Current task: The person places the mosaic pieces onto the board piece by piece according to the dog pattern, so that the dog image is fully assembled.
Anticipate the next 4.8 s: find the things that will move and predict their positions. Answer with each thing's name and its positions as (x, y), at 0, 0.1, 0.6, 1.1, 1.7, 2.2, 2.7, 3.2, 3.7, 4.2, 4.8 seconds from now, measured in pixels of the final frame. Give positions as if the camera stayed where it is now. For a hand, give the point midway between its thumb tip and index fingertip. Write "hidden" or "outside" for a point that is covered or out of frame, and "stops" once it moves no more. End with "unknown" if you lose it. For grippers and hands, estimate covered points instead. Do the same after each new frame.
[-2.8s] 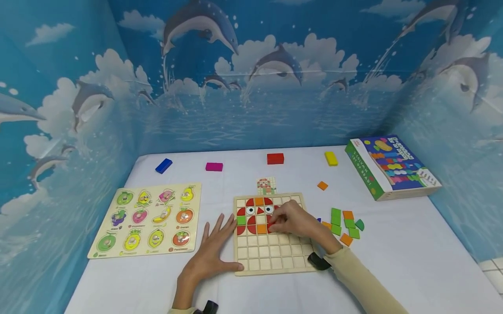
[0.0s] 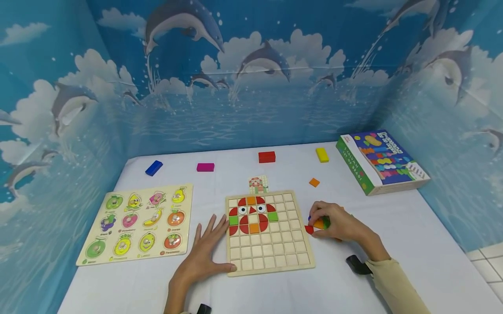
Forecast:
red quarter-circle tile: (309, 229) (309, 229) (309, 226) (305, 222) (280, 226) (274, 225) stops
right hand: (318, 232) (318, 232) (319, 229) (314, 224) (288, 228) (282, 227) (281, 228) (282, 227) (274, 229) stops

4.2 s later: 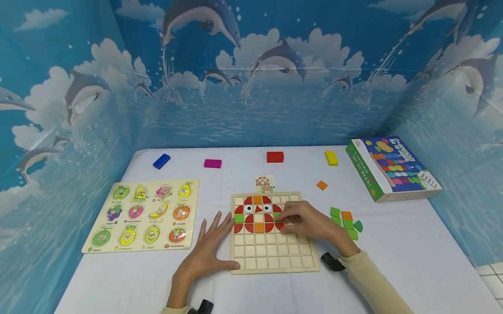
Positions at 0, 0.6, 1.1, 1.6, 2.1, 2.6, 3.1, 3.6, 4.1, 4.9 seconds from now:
right hand: (285, 228) (284, 228) (281, 235) (280, 224) (285, 216) (288, 213) (327, 199) (342, 207) stops

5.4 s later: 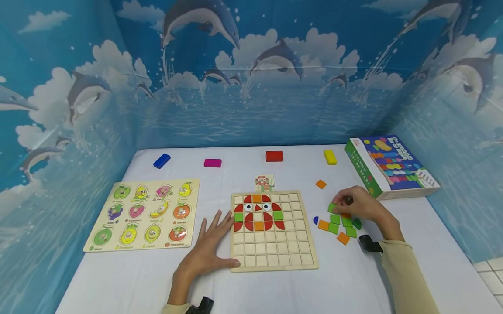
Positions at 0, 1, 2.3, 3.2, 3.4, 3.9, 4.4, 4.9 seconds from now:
light green square tile: (333, 208) (280, 218) (260, 237) stops
right hand: (340, 208) (289, 215) (267, 236) (268, 213) (267, 211) (268, 213) (302, 193) (330, 181)

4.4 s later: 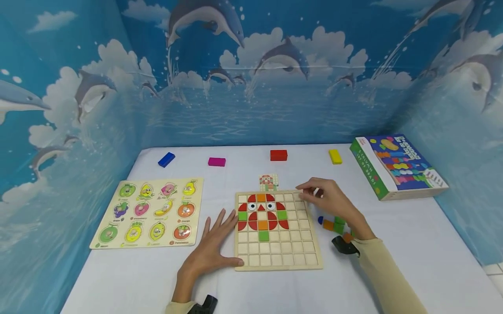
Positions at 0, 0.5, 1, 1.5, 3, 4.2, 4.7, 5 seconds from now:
orange square tile: (325, 184) (325, 184) (326, 184) (326, 184) (325, 184) (298, 207) (276, 233) (275, 235)
right hand: (305, 193) (334, 181) (337, 185) (340, 186) (337, 187) (309, 204) (285, 230) (284, 232)

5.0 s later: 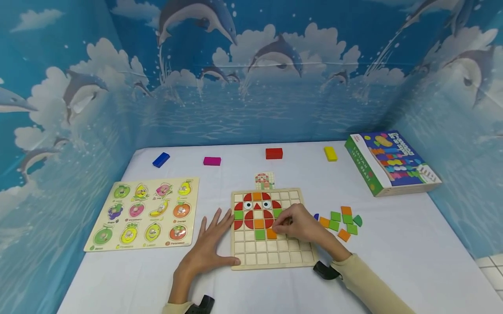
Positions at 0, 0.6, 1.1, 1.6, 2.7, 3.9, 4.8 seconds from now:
orange square tile: (347, 210) (347, 210) (347, 210) (347, 210) (348, 210) (286, 232) (282, 234)
right hand: (280, 231) (281, 227) (341, 203) (354, 208) (354, 209) (295, 229) (287, 233)

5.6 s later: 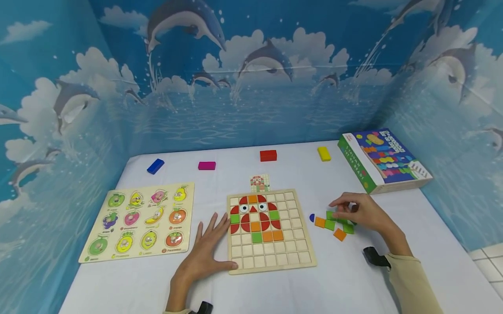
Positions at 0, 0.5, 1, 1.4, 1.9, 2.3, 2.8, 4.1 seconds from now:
dark green quarter-circle tile: (352, 218) (353, 218) (353, 217) (330, 215) (299, 225) (290, 233) stops
right hand: (341, 211) (361, 217) (360, 219) (337, 212) (305, 222) (296, 233) (293, 236) (318, 219)

